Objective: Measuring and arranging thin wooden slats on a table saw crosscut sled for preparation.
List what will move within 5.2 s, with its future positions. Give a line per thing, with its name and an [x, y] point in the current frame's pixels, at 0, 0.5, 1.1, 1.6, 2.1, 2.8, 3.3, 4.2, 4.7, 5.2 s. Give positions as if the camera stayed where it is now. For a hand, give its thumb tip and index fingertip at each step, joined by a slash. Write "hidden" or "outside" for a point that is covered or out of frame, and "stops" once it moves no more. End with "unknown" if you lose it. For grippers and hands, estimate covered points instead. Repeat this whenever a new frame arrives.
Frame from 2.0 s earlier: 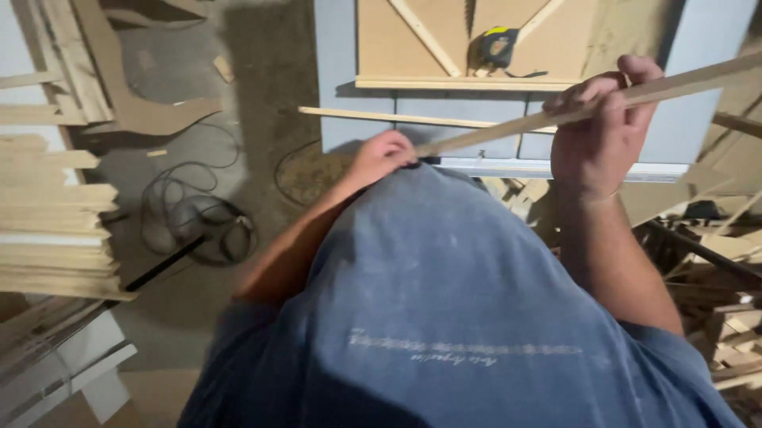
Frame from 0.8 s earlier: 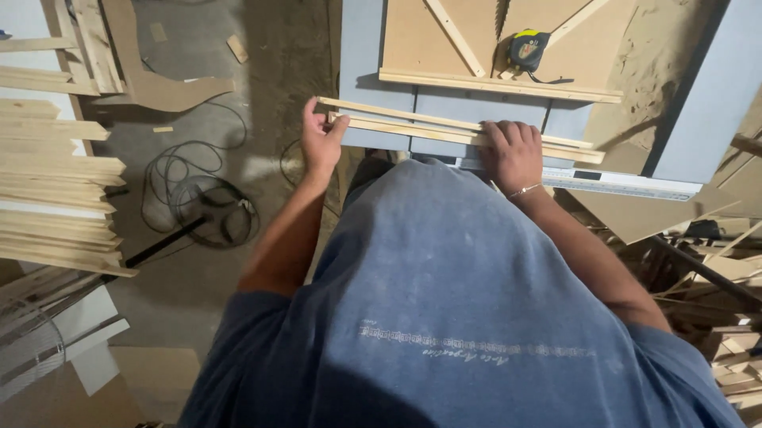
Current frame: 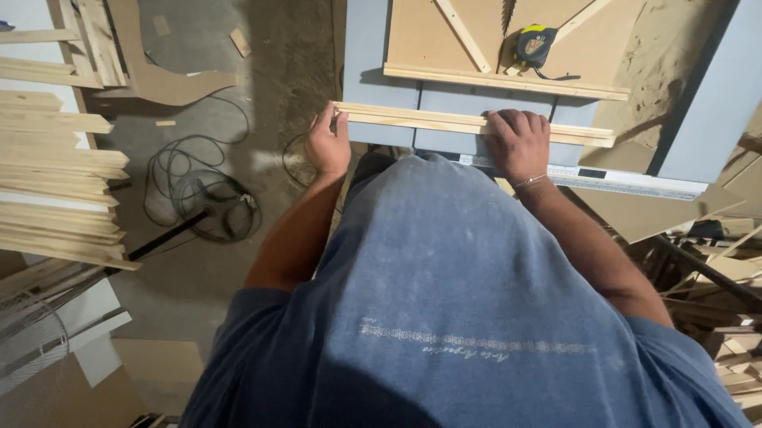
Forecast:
pair of thin wooden slats: [473, 130] [472, 127] [471, 129] [479, 128] [481, 128] [465, 122] [463, 127] [427, 103] [429, 107] [415, 110]
thin wooden slat: [473, 120] [477, 120] [489, 121] [481, 121] [475, 125] [457, 116] [457, 122] [452, 102] [466, 111] [452, 116]
left hand: [345, 114]/[332, 103] [342, 117]/[340, 108] [345, 115]/[342, 109] [346, 116]/[339, 110] [376, 119]/[364, 93] [433, 128]/[432, 108] [434, 138]/[435, 107] [376, 104]/[375, 82] [375, 96]/[378, 86] [347, 96]/[352, 83]
right hand: [488, 135]/[489, 114] [494, 130]/[494, 118] [490, 135]/[498, 117] [491, 131]/[491, 116] [495, 130]/[492, 115] [495, 127]/[492, 110] [492, 132]/[494, 114] [623, 112]/[594, 100] [597, 91]/[573, 104] [623, 124]/[651, 86]

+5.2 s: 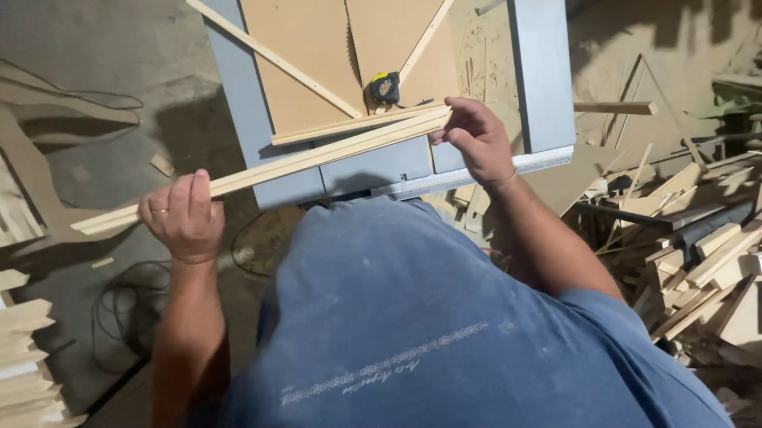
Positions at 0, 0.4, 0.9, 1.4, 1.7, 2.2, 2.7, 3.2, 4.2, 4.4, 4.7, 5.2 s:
pair of thin wooden slats: [268, 175] [265, 181] [260, 179] [268, 171] [274, 166] [284, 167] [309, 175] [352, 161] [343, 154] [339, 157] [324, 165] [338, 163]
thin wooden slat: [265, 169] [263, 174] [257, 172] [265, 164] [270, 158] [281, 159] [308, 169] [350, 156] [341, 148] [338, 151] [322, 159] [336, 157]
left hand: [202, 182]/[204, 171] [190, 184]/[201, 178] [185, 183]/[197, 174] [200, 181]/[200, 174] [195, 171]/[209, 162] [223, 184]/[234, 183] [254, 184]/[261, 178] [313, 176]/[305, 166] [305, 154]/[310, 162] [292, 164]/[297, 169] [225, 180]/[232, 184] [230, 186]/[231, 181]
right hand: [444, 132]/[448, 100] [449, 131]/[449, 116] [447, 134]/[450, 116] [439, 135]/[443, 129] [447, 138]/[447, 129] [435, 145]/[440, 136] [400, 169]/[400, 140] [399, 155]/[398, 142] stops

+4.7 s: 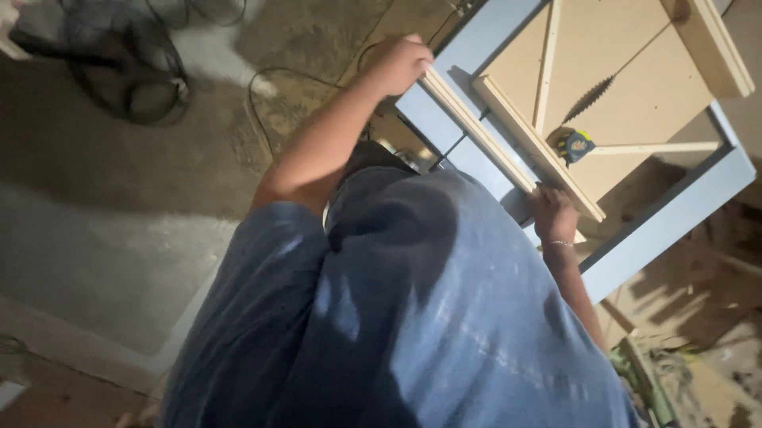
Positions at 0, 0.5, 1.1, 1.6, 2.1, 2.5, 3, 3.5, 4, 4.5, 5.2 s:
pair of thin wooden slats: [488, 145] [497, 156] [500, 157] [501, 160] [502, 161] [498, 158] [498, 163] [496, 166] [503, 170] [509, 174] [513, 176]
thin wooden slat: [493, 140] [501, 151] [504, 153] [504, 155] [506, 156] [501, 154] [501, 160] [500, 163] [506, 166] [512, 171] [517, 173]
left hand: [426, 62]/[425, 72] [419, 70]/[424, 68] [419, 75]/[421, 76] [419, 78]/[423, 79] [472, 138]/[475, 123] [477, 144]/[478, 130] [473, 147]/[473, 132] [472, 148]/[471, 133] [475, 153]/[478, 137] stops
right hand: [532, 195]/[537, 188] [529, 194]/[536, 186] [531, 193]/[536, 190] [530, 196]/[535, 199] [532, 192]/[532, 199] [530, 190]/[531, 194] [522, 197]/[528, 188] [520, 195]/[526, 189] [526, 197]/[535, 190] [571, 240]/[584, 228] [574, 242]/[592, 234]

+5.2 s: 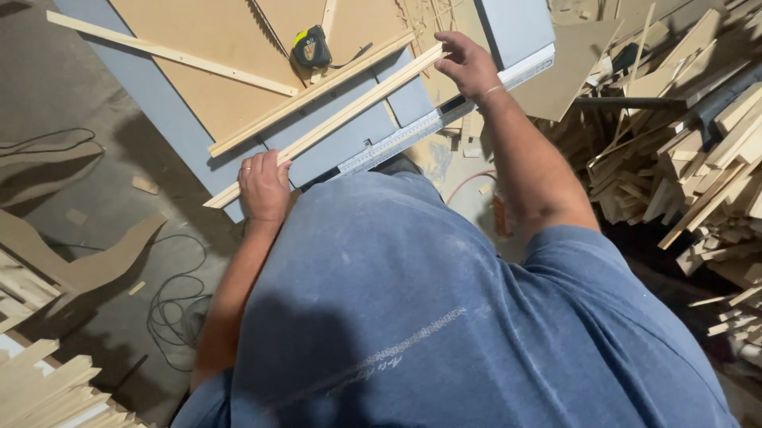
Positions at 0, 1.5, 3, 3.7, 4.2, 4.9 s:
pair of thin wooden slats: [327, 128] [349, 114] [327, 113] [330, 76] [332, 47] [332, 47]
thin wooden slat: [325, 124] [322, 125] [289, 139] [260, 175] [190, 280] [18, 368]
left hand: [291, 162]/[277, 156] [287, 161]/[276, 164] [263, 160]/[254, 160] [225, 220]/[208, 229] [168, 338]/[144, 349] [167, 390]/[168, 389]
right hand: [436, 65]/[436, 36] [432, 63]/[434, 50] [423, 66]/[431, 62] [379, 112]/[379, 99] [292, 203]/[295, 203] [105, 343]/[125, 336]

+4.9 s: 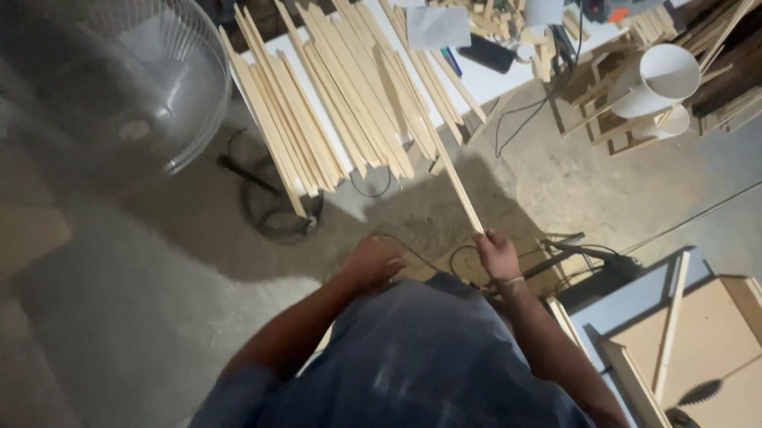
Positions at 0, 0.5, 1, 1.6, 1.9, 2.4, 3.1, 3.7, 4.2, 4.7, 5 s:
thin wooden slat: [438, 143] [427, 81] [434, 70] [433, 83] [433, 83] [433, 83] hidden hidden hidden hidden hidden
thin wooden slat: hidden hidden hidden [389, 83] [386, 76] [399, 70] [483, 262] [617, 404] outside [714, 420] outside
left hand: [405, 263]/[397, 258] [356, 233]/[352, 229] [371, 183]/[366, 185] [340, 188]/[336, 186] [321, 199]/[319, 199] [317, 198]/[315, 196] [461, 237]/[476, 229] [603, 377]/[601, 368] outside outside [612, 418]/[623, 413]
right hand: [477, 233]/[481, 249] [462, 141]/[461, 149] [462, 130]/[466, 136] [435, 149]/[431, 157] [432, 145]/[432, 151] [455, 148]/[452, 152] [559, 367]/[555, 369] outside outside outside [641, 423]/[642, 424]

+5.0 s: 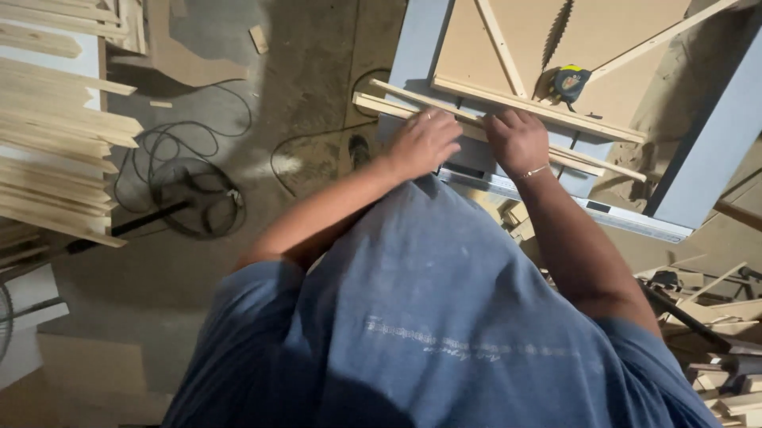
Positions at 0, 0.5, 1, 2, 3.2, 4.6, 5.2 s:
thin wooden slat: [507, 130] [492, 130] [496, 133] [491, 132] [492, 135] [495, 137] [488, 134]
left hand: [459, 148]/[462, 135] [445, 123]/[435, 124] [450, 127]/[443, 126] [454, 127]/[447, 122] [454, 130]/[446, 124] [458, 133]/[450, 128] [449, 128]/[447, 124]
right hand: [487, 127]/[490, 126] [516, 135]/[518, 128] [626, 161]/[632, 159] [619, 171]/[620, 162] [619, 173]/[620, 165] [613, 183]/[619, 187] [608, 169]/[612, 163]

